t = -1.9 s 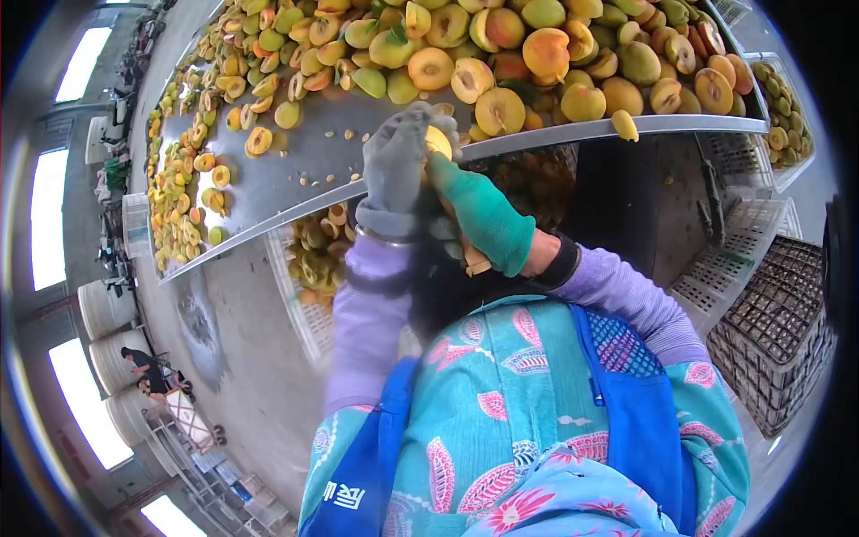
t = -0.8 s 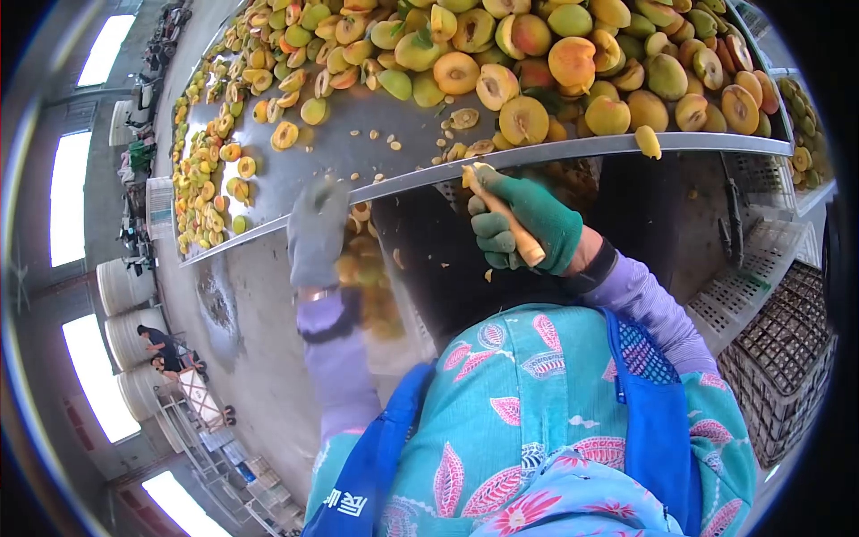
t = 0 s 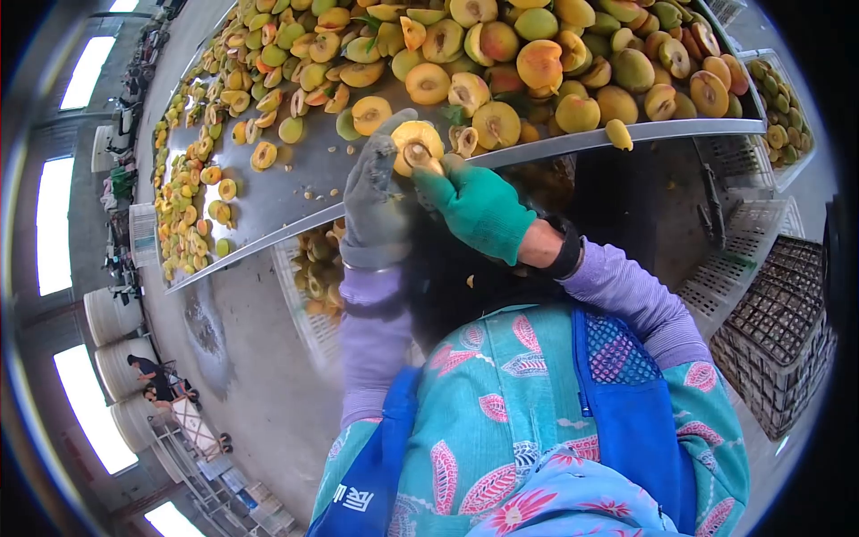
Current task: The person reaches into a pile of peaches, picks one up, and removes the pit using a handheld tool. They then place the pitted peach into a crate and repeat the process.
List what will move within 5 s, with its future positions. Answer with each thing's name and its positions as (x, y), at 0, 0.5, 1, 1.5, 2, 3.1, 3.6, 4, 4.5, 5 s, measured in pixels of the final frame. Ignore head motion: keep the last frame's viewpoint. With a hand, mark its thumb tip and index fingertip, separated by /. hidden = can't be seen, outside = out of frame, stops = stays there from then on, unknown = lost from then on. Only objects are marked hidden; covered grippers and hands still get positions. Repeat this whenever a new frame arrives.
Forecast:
wooden-handled pitting knife: (427, 164) (434, 185) (453, 257) (462, 252) (434, 174) (458, 236) (440, 253) (467, 227) (423, 155) (421, 168)
yellow-green peach half: (416, 148) (425, 162) (445, 154) (424, 147) (426, 152) (436, 155) (395, 182) hidden hidden hidden
yellow-orange peach half: (372, 115) (372, 115) (372, 115) (372, 115) (372, 115) (372, 115) (372, 115) (372, 115) (396, 143) (410, 146)
left hand: (383, 143)/(406, 118) (402, 144)/(415, 131) (421, 115)/(447, 130) (403, 128)/(426, 109) (387, 128)/(424, 116) (423, 128)/(456, 140) (343, 159)/(383, 146) (331, 138)/(315, 139) (384, 126)/(401, 112) (381, 136)/(397, 122)
right hand: (422, 175)/(435, 185) (421, 182)/(427, 206) (433, 170)/(417, 207) (428, 164)/(419, 199) (427, 185)/(435, 191) (434, 169)/(424, 214) (416, 203)/(422, 249) (439, 173)/(433, 212) (415, 161)/(429, 168) (410, 173)/(418, 186)

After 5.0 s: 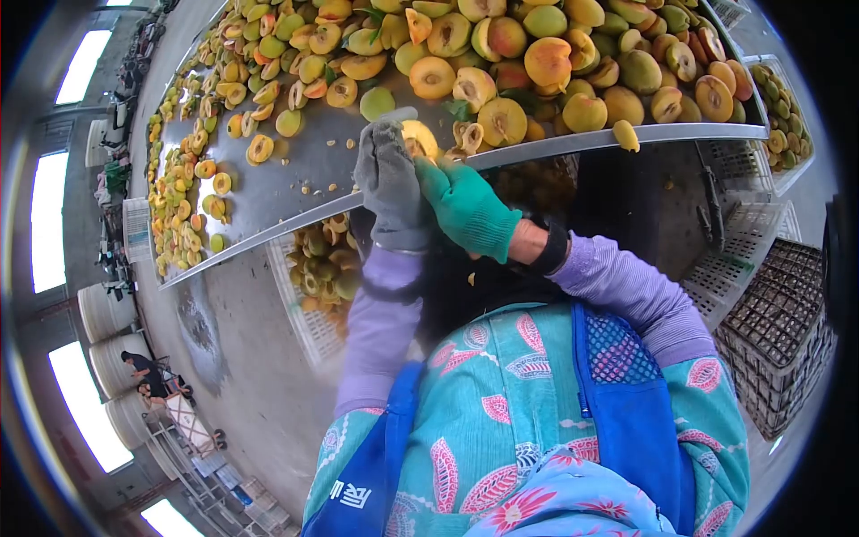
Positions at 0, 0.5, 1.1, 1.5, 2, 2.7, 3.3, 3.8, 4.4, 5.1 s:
wooden-handled pitting knife: (427, 164) (437, 162) (446, 207) (453, 244) (436, 245) (427, 150) (431, 169) (452, 216) (469, 223) (440, 145)
yellow-orange peach half: (417, 141) (430, 137) (454, 153) (395, 181) (306, 245) hidden hidden hidden hidden hidden
green peach half: (377, 103) (377, 103) (377, 103) (377, 103) (377, 103) (398, 129) (421, 150) (437, 132) (306, 240) hidden
orange peach half: (431, 77) (431, 77) (431, 77) (431, 77) (431, 77) (431, 77) (431, 77) (431, 77) (431, 77) (414, 131)
left hand: (387, 130)/(403, 116) (393, 130)/(412, 110) (430, 131)/(450, 130) (347, 155)/(396, 145) (296, 233)/(310, 215) (387, 122)/(396, 105) (395, 117)/(417, 122) (426, 97)/(450, 114) (306, 224)/(304, 211) (427, 125)/(414, 101)
right hand: (416, 169)/(423, 182) (434, 174)/(431, 174) (445, 177)/(439, 206) (420, 193)/(426, 240) (408, 196)/(421, 248) (426, 159)/(433, 170) (423, 176)/(432, 179) (426, 146)/(420, 190) (448, 166)/(440, 215) (432, 152)/(451, 160)

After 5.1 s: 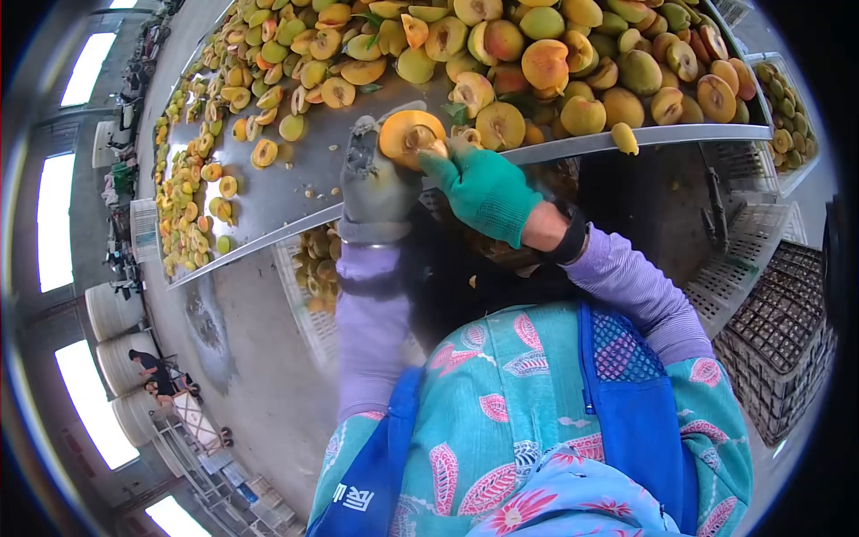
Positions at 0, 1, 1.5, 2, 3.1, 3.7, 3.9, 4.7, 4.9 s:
wooden-handled pitting knife: (435, 152) (441, 215) (444, 248) (451, 256) (429, 171) (462, 234) (471, 252) (431, 194) (466, 229)
orange peach half: (411, 138) (405, 155) (413, 161) (345, 215) hidden hidden hidden hidden hidden
large yellow peach half: (501, 126) (501, 126) (501, 126) (501, 126) (414, 156) (432, 158) (435, 153) (440, 164) (439, 147)
left hand: (422, 132)/(410, 108) (375, 136)/(396, 129) (376, 144)/(401, 135) (333, 224)/(334, 207) (387, 144)/(396, 131) (398, 141)/(415, 129) (405, 140)/(421, 130) (429, 137)/(452, 144) (419, 130)/(440, 134)
right hand: (426, 160)/(446, 167) (428, 184)/(416, 178) (406, 185)/(409, 215) (430, 208)/(422, 253) (420, 182)/(434, 182) (427, 184)/(427, 194) (434, 171)/(433, 208) (439, 178)/(451, 221) (450, 160)/(446, 205)

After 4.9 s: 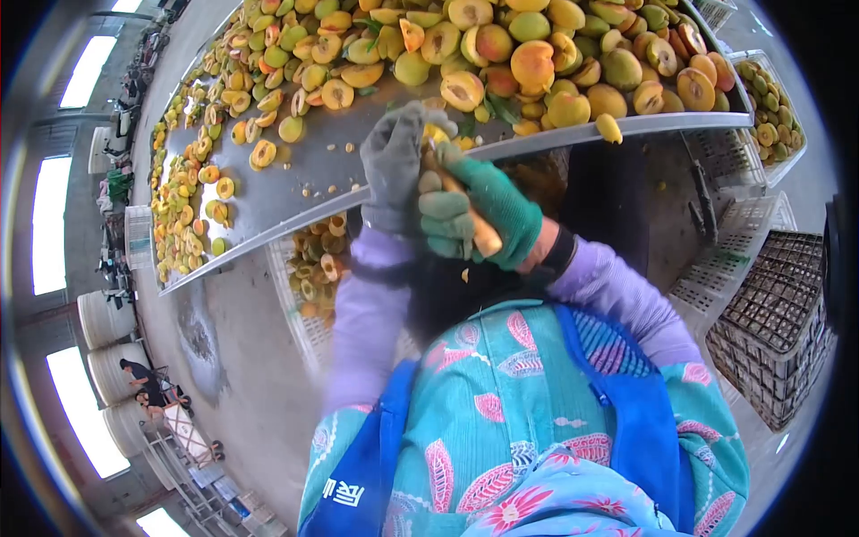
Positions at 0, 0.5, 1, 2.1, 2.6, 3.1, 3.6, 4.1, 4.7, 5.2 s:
wooden-handled pitting knife: (462, 204) (444, 200) (491, 219) (459, 208) (443, 196) (482, 224) (481, 167) (477, 115) (483, 110) (374, 30)
large yellow peach half: (435, 136) (444, 120) hidden hidden hidden hidden hidden hidden hidden hidden
pale orange peach half: (462, 90) (462, 90) (462, 90) (426, 129) (424, 122) hidden hidden hidden hidden hidden
left hand: (417, 116)/(436, 121) (425, 81)/(458, 111) (346, 154)/(341, 140) (388, 109)/(410, 103) (397, 87)/(427, 98) (303, 247)/(297, 245) (442, 135)/(437, 136) (298, 162)/(288, 142) (254, 100)/(255, 101) (303, 81)/(313, 86)
right hand: (446, 141)/(443, 181) (434, 129)/(424, 172) (468, 174)/(466, 211) (425, 146)/(421, 184) (421, 133)/(415, 176) (444, 201)/(453, 222) (425, 119)/(433, 120) (463, 115)/(478, 115) (467, 88)/(476, 107) (362, 27)/(386, 34)

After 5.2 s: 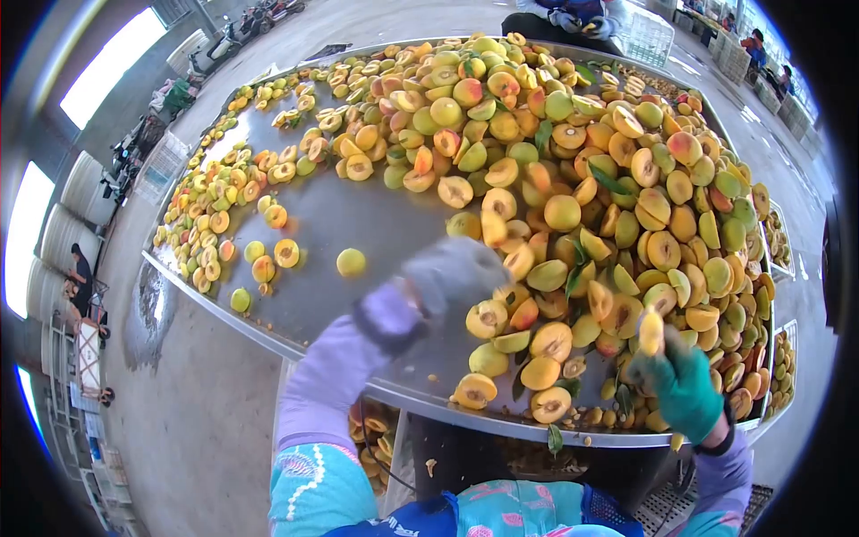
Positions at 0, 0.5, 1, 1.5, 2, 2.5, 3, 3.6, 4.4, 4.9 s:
wooden-handled pitting knife: (647, 356) hidden hidden hidden (639, 297) (649, 409) (632, 404) (631, 403) (629, 411) (628, 412)
bunch of peach halves: (450, 141) (450, 141) (421, 157) (492, 255) (496, 302) stops
left hand: (502, 277)/(498, 278) (340, 135)/(329, 142) (386, 135)/(392, 125) (471, 216)/(466, 205) (506, 313)/(496, 285) (349, 231)/(340, 230) (395, 152)/(384, 144) (458, 181)/(446, 168) (489, 221)/(469, 189) (428, 158)/(411, 141)
right hand: (648, 353)/(645, 357) (428, 79)/(446, 69) (411, 99)/(414, 91) (478, 194)/(483, 182) (635, 307)/(646, 284) (640, 411)/(655, 399) (629, 403)/(645, 389) (628, 404)/(642, 394) (623, 413)/(640, 398) (621, 419)/(640, 400)

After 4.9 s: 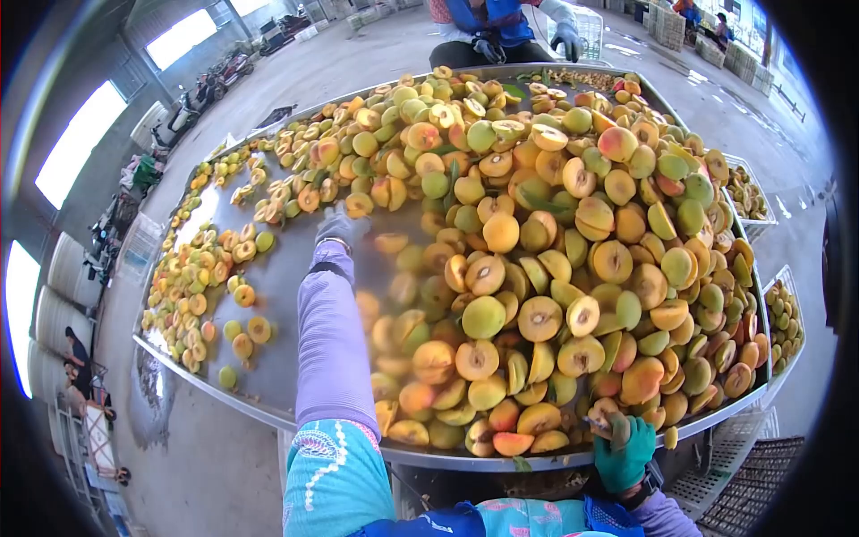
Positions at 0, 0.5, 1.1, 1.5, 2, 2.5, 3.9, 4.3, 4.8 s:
wooden-handled pitting knife: (604, 427) (602, 426) (628, 447) (594, 477) (543, 514) (542, 506) outside (576, 521) (588, 513)
red-blushed peach half: hidden hidden (438, 431) (480, 487) (510, 509) (534, 512) (586, 488) hidden hidden
left hand: (366, 220)/(350, 205) (343, 181)/(329, 166) (418, 441)/(427, 405) (474, 500)/(475, 473) (520, 509)/(513, 486) (542, 510)/(549, 493) (593, 469)/(595, 468) (386, 475)/(384, 464) (338, 419)/(323, 393)
right hand: (599, 435)/(613, 414) (600, 434)/(611, 417) (621, 449)/(634, 440) (538, 498)/(558, 470) (530, 531)/(549, 512) (536, 527)/(543, 504) (590, 512)/outside (572, 497)/(566, 517) (589, 481)/(577, 498)

